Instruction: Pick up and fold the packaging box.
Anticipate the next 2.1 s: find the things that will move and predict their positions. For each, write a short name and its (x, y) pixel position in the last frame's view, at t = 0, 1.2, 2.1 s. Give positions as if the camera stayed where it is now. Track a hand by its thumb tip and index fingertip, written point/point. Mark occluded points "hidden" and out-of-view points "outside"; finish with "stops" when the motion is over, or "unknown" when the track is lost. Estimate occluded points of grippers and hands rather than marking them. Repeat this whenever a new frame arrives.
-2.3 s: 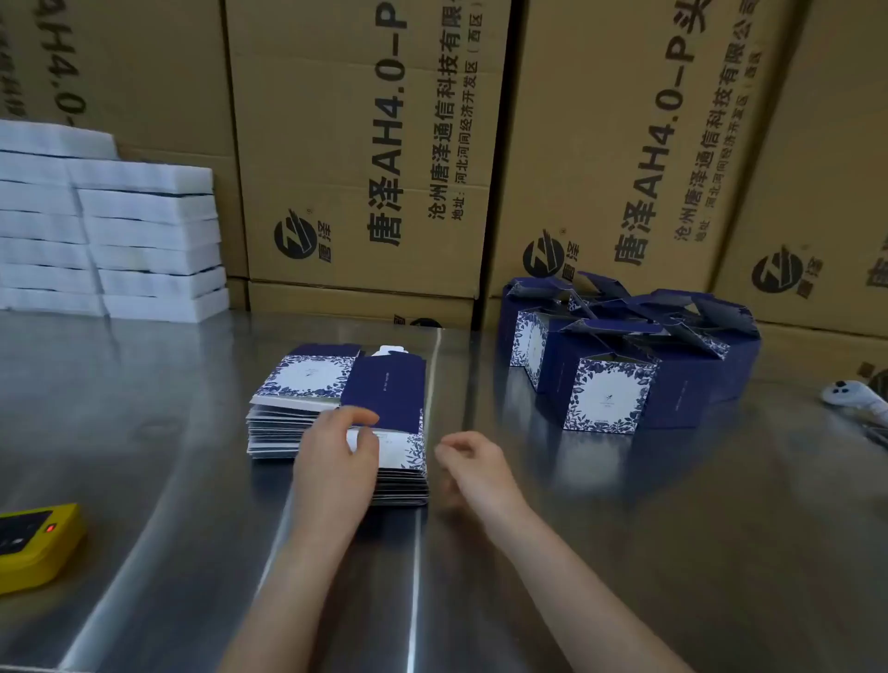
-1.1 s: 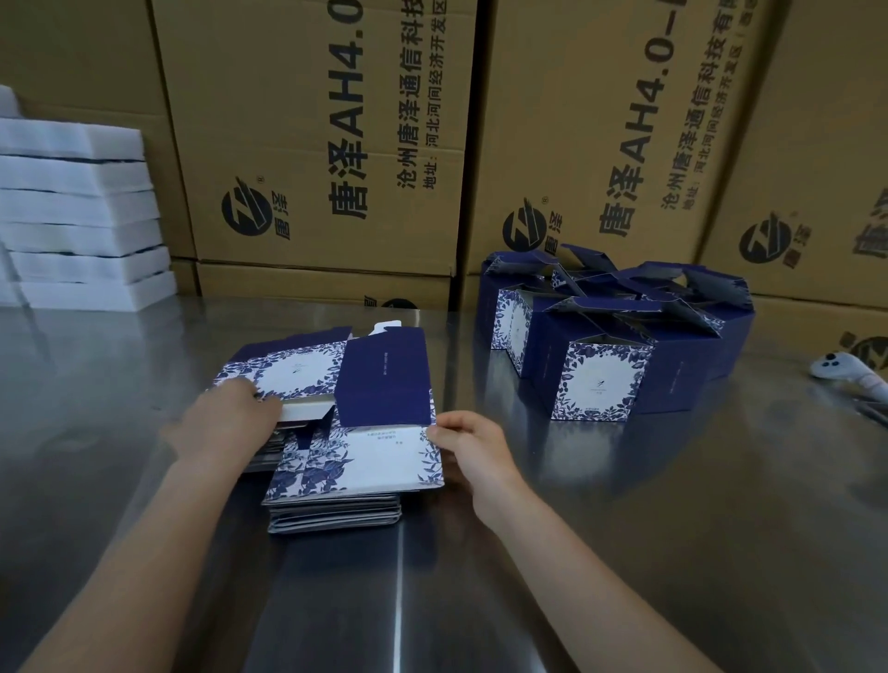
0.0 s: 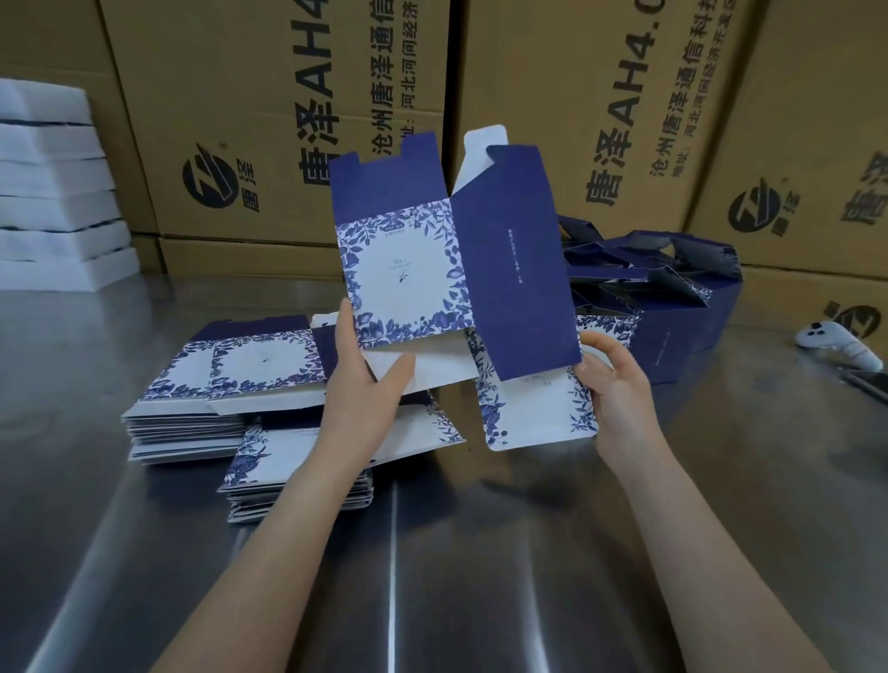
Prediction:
navy and white floral packaging box: (458, 278) (446, 262) (418, 326)
left hand: (402, 356)/(348, 298) (362, 312)/(339, 288) (400, 344)/(431, 339)
right hand: (572, 367)/(571, 339) (570, 367)/(576, 329) (492, 360)/(483, 319)

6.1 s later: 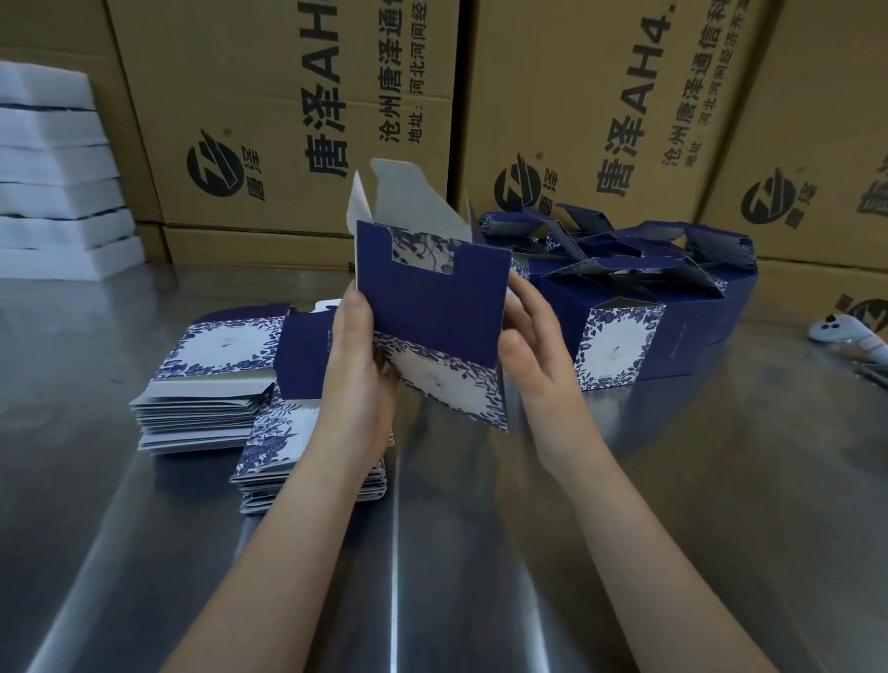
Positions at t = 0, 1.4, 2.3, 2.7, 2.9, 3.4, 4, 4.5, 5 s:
navy and white floral packaging box: (430, 312) (476, 322) (484, 333) (481, 337) (481, 342) (477, 344) (480, 343) (476, 355) (482, 352)
left hand: (359, 286)/(391, 274) (422, 346)/(417, 277) (419, 364)/(448, 288) (442, 364)/(463, 305) (447, 357)/(463, 313) (433, 360)/(457, 312) (440, 352)/(450, 314) (433, 357)/(441, 323) (430, 339)/(419, 315)
right hand: (492, 332)/(502, 272) (537, 335)/(546, 277) (517, 334)/(529, 264) (549, 327)/(526, 271) (567, 334)/(525, 275) (544, 317)/(522, 266) (524, 340)/(517, 272) (510, 345)/(567, 279) (537, 328)/(555, 298)

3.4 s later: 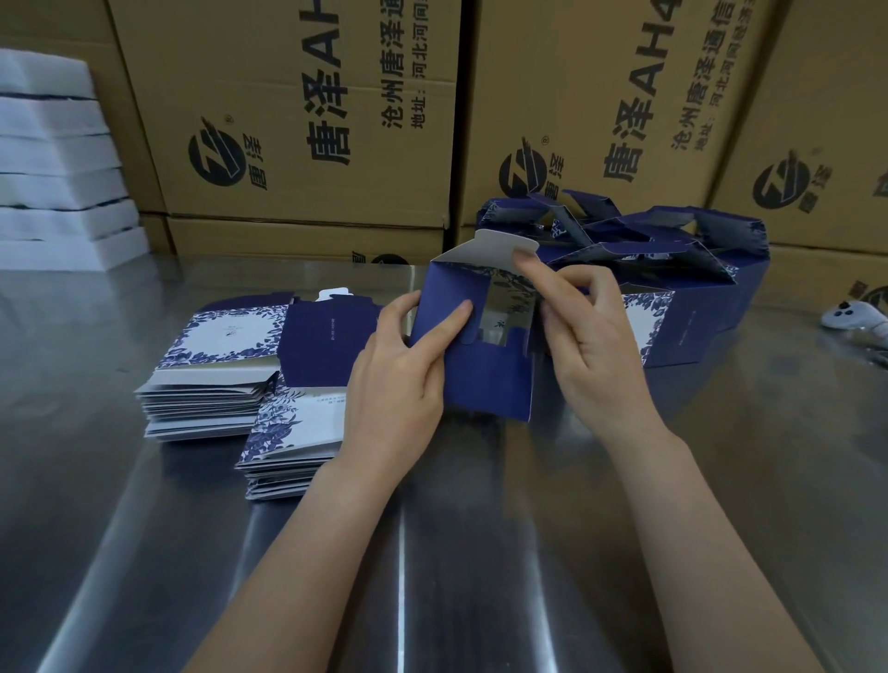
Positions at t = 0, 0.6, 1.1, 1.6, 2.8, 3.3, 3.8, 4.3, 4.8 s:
navy and white floral packaging box: (481, 330) (485, 329) (481, 341) (487, 338) (492, 351) (492, 364) (478, 351) stops
left hand: (437, 347)/(461, 298) (444, 339)/(454, 300) (437, 343)/(446, 309) (434, 325)/(423, 301) (431, 338)/(437, 276) (453, 346)/(456, 305) (428, 331)/(440, 298) (444, 335)/(410, 272) (454, 348)/(424, 287)
right hand: (551, 301)/(528, 249) (529, 326)/(523, 256) (516, 331)/(574, 263) (543, 314)/(561, 284) (549, 318)/(536, 285) (537, 320)/(529, 290) (492, 334)/(512, 282) (472, 361)/(513, 285) (474, 356)/(515, 298)

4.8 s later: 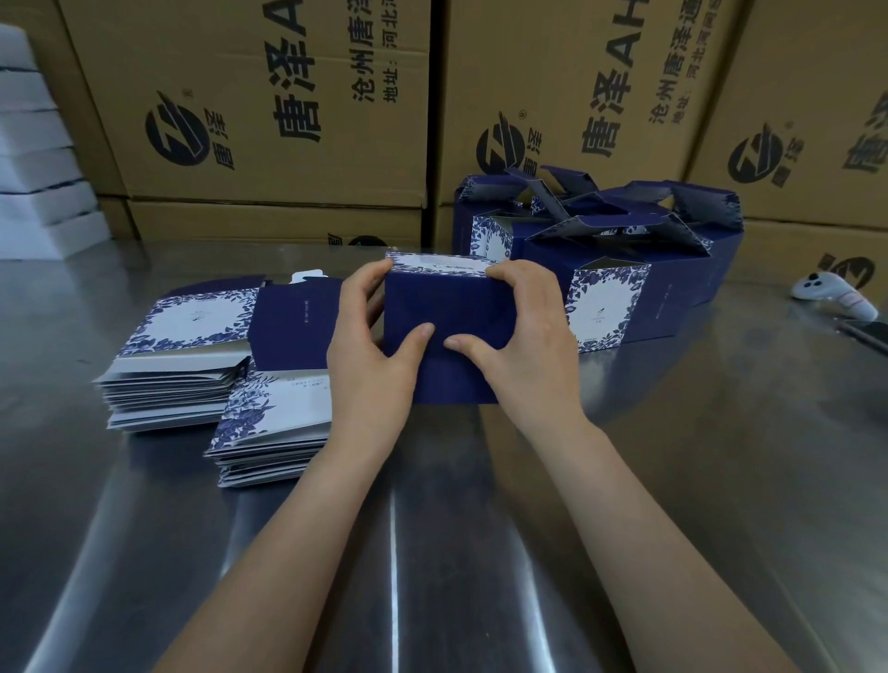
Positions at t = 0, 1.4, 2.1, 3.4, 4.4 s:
navy and white floral packaging box: (447, 327) (446, 320) (465, 288) (445, 283) (466, 288)
left hand: (429, 325)/(395, 262) (431, 321)/(391, 256) (444, 326)/(455, 271) (390, 307)/(423, 308) (409, 339)/(396, 290)
right hand: (450, 333)/(490, 272) (452, 326)/(488, 252) (443, 321)/(518, 269) (556, 287)/(524, 285) (448, 333)/(439, 302)

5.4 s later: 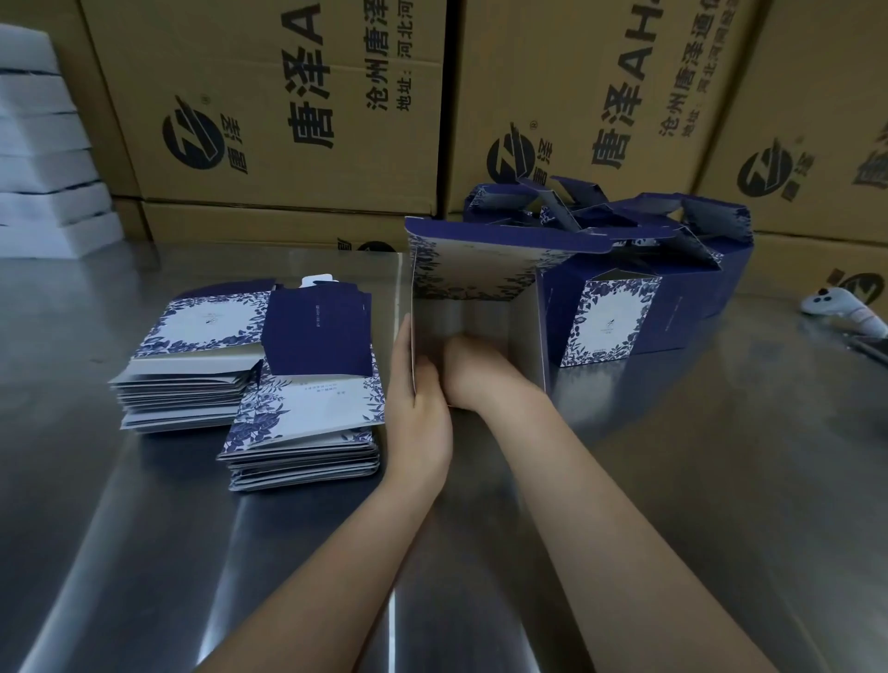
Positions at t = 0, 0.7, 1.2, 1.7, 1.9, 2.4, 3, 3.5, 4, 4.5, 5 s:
navy and white floral packaging box: (479, 312) (483, 319) (480, 316) (484, 316) (485, 316) (487, 315) (476, 309) (483, 308) (494, 312) (494, 318) (492, 334)
left hand: (419, 359)/(414, 328) (418, 364)/(413, 328) (418, 362)/(409, 324) (422, 363)/(413, 324) (422, 363)/(413, 321) (433, 357)/(418, 314) (420, 343)/(416, 317) (422, 339)/(406, 302) (473, 325)/(430, 266) (451, 327)/(442, 270) (451, 340)/(423, 265)
right hand: (436, 367)/(439, 376) (423, 368)/(419, 366) (432, 351)/(438, 370) (431, 364)/(441, 385) (436, 352)/(443, 364) (430, 368)/(439, 369) (571, 310)/(519, 316) (539, 302)/(560, 254) (527, 303)/(553, 253) (527, 303)/(556, 255) (532, 303)/(561, 255)

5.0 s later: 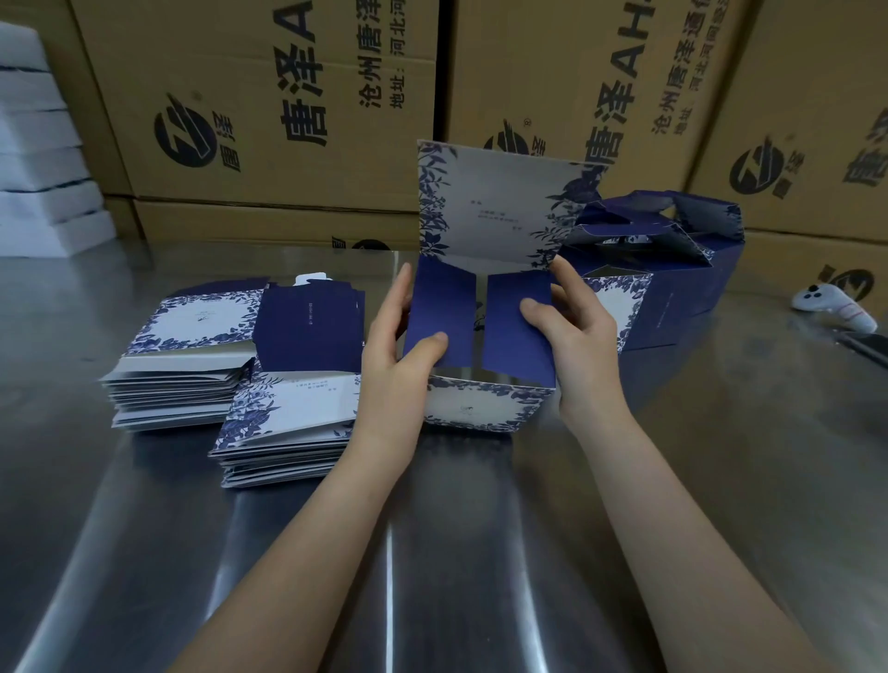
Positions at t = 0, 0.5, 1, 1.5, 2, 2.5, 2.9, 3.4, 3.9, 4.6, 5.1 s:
navy and white floral packaging box: (483, 330) (484, 341) (473, 359) (471, 366) (468, 371) (467, 373) (468, 375) (469, 371) (471, 387) (468, 370) (467, 369)
left hand: (442, 336)/(414, 262) (432, 339)/(420, 272) (423, 316)/(409, 299) (420, 319)/(408, 310) (409, 326)/(400, 325) (409, 312)/(393, 329) (418, 308)/(400, 326) (420, 323)/(403, 284) (405, 306)/(431, 285) (433, 308)/(450, 307) (458, 334)/(451, 304)
right hand: (523, 299)/(552, 251) (525, 306)/(548, 258) (514, 302)/(523, 289) (508, 308)/(497, 321) (512, 323)/(521, 323) (502, 329)/(495, 309) (497, 324)/(488, 312) (501, 325)/(522, 264) (541, 297)/(508, 297) (514, 328)/(501, 316) (496, 351)/(491, 318)

